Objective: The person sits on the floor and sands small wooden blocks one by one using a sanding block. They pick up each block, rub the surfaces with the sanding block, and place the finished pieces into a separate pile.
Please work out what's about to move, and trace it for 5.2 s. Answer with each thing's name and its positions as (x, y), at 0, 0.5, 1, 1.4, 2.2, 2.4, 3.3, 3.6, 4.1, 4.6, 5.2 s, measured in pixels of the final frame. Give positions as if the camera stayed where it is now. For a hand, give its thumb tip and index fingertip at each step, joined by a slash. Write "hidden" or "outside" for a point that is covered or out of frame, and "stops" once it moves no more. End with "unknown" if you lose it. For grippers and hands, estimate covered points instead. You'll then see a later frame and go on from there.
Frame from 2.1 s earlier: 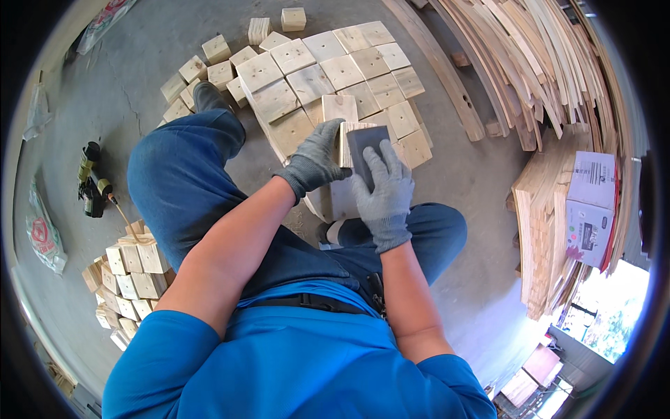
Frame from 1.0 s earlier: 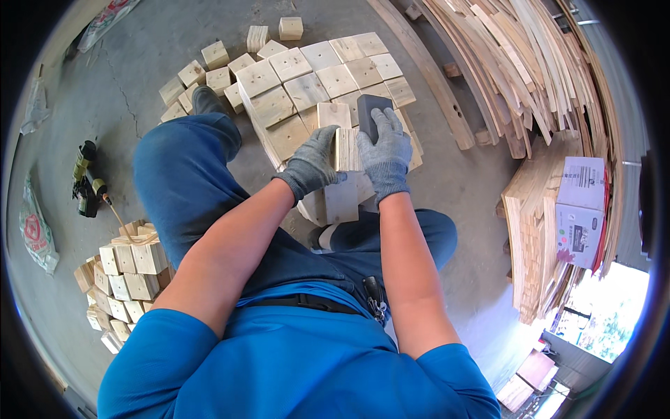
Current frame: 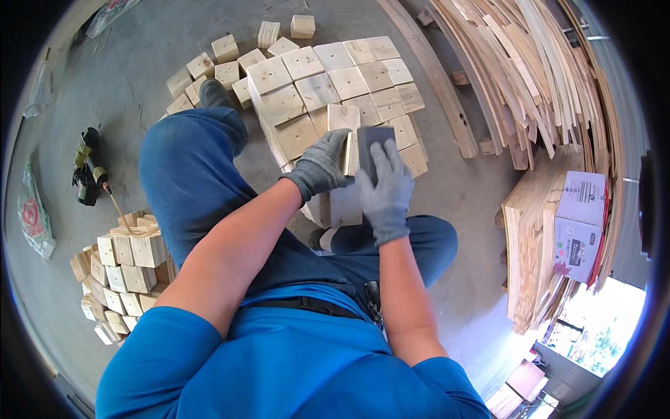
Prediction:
dark sanding block: (377, 153) (370, 134) (362, 191) (370, 123) (383, 140) (383, 157) (385, 169) (383, 184) (388, 150) (378, 146) (365, 184)
right hand: (361, 173)/(376, 146) (357, 158)/(369, 130) (350, 216)/(360, 187) (358, 146)/(370, 118) (370, 159)/(384, 134) (366, 177)/(383, 152) (369, 190)/(386, 164) (368, 205)/(382, 178) (373, 170)/(389, 145) (366, 169)/(378, 142) (354, 211)/(363, 181)

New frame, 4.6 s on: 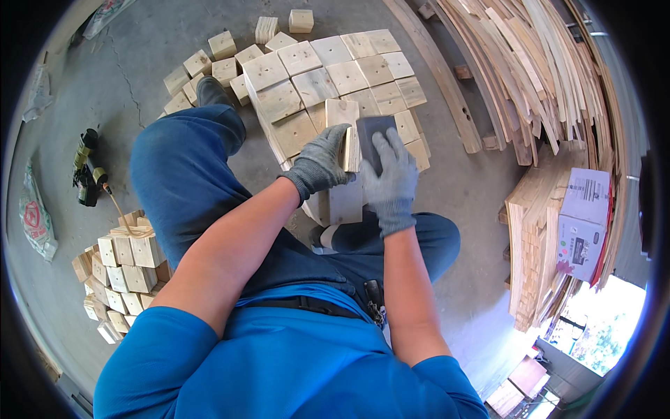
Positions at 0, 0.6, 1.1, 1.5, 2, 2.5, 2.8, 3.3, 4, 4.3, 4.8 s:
dark sanding block: (377, 142) (363, 182) (391, 121) (408, 188) (395, 176) (394, 177) (392, 177) (390, 179) (398, 184) (372, 181) (377, 125)
small wooden block: (354, 150) (362, 144) (362, 150) (360, 149) (353, 144) (356, 124) (354, 137) (358, 151) (352, 147) stops
left hand: (352, 177)/(347, 127) (356, 174)/(346, 127) (353, 176)/(348, 127) (350, 176)/(340, 121) (345, 171)/(350, 113) (345, 146)/(360, 93) (339, 162)/(362, 118) (334, 193)/(358, 154) (339, 181)/(325, 119) (346, 179)/(333, 122) (348, 178)/(339, 128)
right hand: (365, 166)/(378, 138) (353, 209)/(362, 178) (381, 141)/(396, 119) (410, 191)/(415, 177) (396, 181)/(400, 167) (393, 179)/(397, 166) (391, 178)/(396, 166) (389, 180)/(395, 168) (383, 199)/(405, 181) (359, 206)/(373, 179) (364, 147)/(377, 122)

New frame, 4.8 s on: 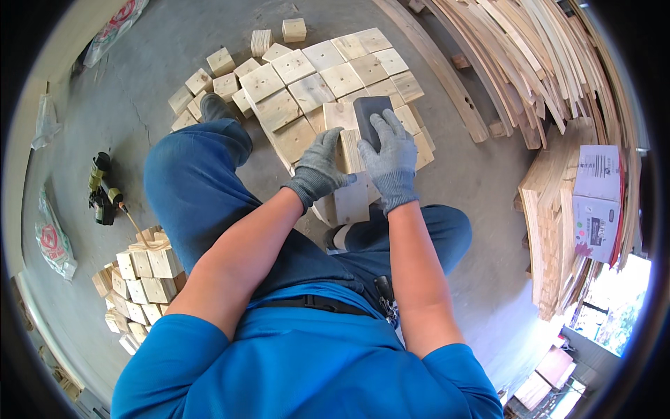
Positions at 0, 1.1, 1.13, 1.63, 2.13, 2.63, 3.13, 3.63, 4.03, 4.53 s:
dark sanding block: (375, 123) (373, 169) (375, 175) (387, 119) (402, 165) (394, 154) (399, 159) stops
small wooden block: (353, 151) (360, 144) (360, 145) (361, 149) (363, 153) (367, 170) (376, 186) (391, 187) (456, 134) (421, 118)
left hand: (353, 178)/(339, 129) (355, 177)/(341, 128) (355, 177)/(341, 128) (355, 179)/(343, 129) (354, 176)/(342, 128) (345, 190)/(357, 146) (353, 202)/(377, 170) (357, 205)/(385, 167) (335, 171)/(341, 132) (343, 169)/(344, 136)
right hand: (364, 145)/(375, 119) (363, 195)/(374, 166) (364, 201)/(375, 172) (381, 138)/(396, 118) (391, 176)/(409, 161) (378, 172)/(398, 154) (368, 197)/(392, 168) (399, 183)/(405, 168) (472, 139)/(463, 135) (437, 120)/(430, 122)

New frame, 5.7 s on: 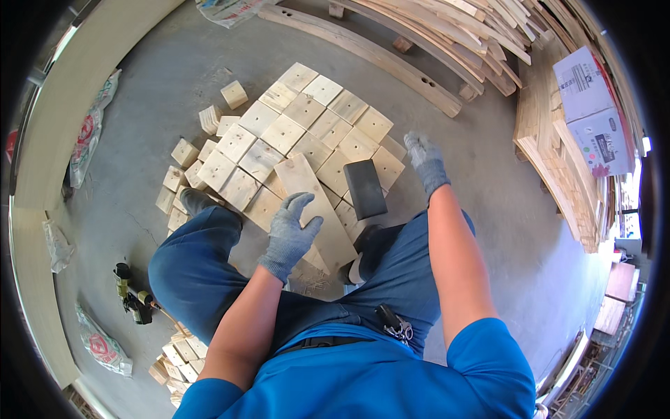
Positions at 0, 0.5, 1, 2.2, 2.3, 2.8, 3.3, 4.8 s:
left hand: (318, 221)/(310, 197) (318, 238)/(317, 228) (319, 242)/(320, 231) (314, 231)/(313, 219) (315, 230)/(314, 218) (313, 214)/(312, 208) (213, 190)/(203, 172) (218, 217)/(197, 200)
right hand: (404, 136)/(407, 136) (369, 204)/(373, 193) (347, 226)/(351, 211) (330, 228)/(334, 210) (334, 227)/(337, 209) (342, 223)/(346, 205) (347, 212)/(354, 189) (339, 226)/(344, 208)

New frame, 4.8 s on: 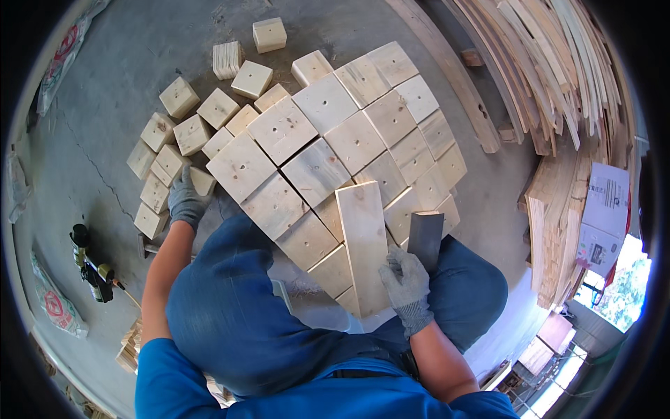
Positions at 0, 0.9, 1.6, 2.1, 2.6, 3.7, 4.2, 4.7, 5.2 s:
dark sanding block: (424, 240) (424, 240) (424, 240) (424, 240) (424, 240) (424, 240) (424, 240) (422, 233) (422, 226)
small wooden block: (199, 183) (106, 172) (376, 220) (374, 228) (354, 222) (363, 227) (380, 232) (382, 238) (386, 238)
left hand: (209, 191)/(185, 164) (124, 201)/(81, 161) (372, 260)/(349, 192) (362, 263)/(349, 204) (353, 262)/(331, 200) (352, 263)/(335, 209) (365, 270)/(350, 210) (373, 275)/(360, 209) (378, 274)/(365, 217)
right hand: (382, 269)/(392, 249) (410, 271)/(424, 255) (415, 262)/(429, 245) (412, 257)/(426, 241) (443, 369)/(468, 365) outside (439, 288)/(471, 263) (409, 255)/(441, 229) (404, 252)/(435, 227)

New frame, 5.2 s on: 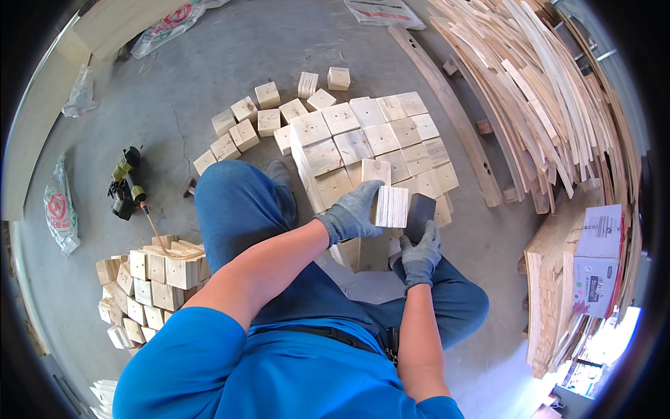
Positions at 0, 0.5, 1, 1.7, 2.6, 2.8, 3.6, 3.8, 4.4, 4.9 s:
dark sanding block: (420, 218) (419, 218) (419, 216) (425, 212) (391, 191) (391, 195) (396, 187) (398, 217) (405, 188) (400, 240)
small wooden block: (390, 206) (390, 207) (390, 208) (390, 207) (374, 210) (373, 212) (378, 207) (379, 212) (386, 211) (399, 211)
right hand: (404, 239)/(431, 222) (401, 237)/(430, 221) (403, 227)/(433, 214) (409, 226)/(437, 209) (379, 207)/(401, 179) (379, 213)/(399, 184) (385, 201)/(405, 176) (384, 233)/(405, 204) (392, 206)/(412, 178) (388, 259)/(408, 227)

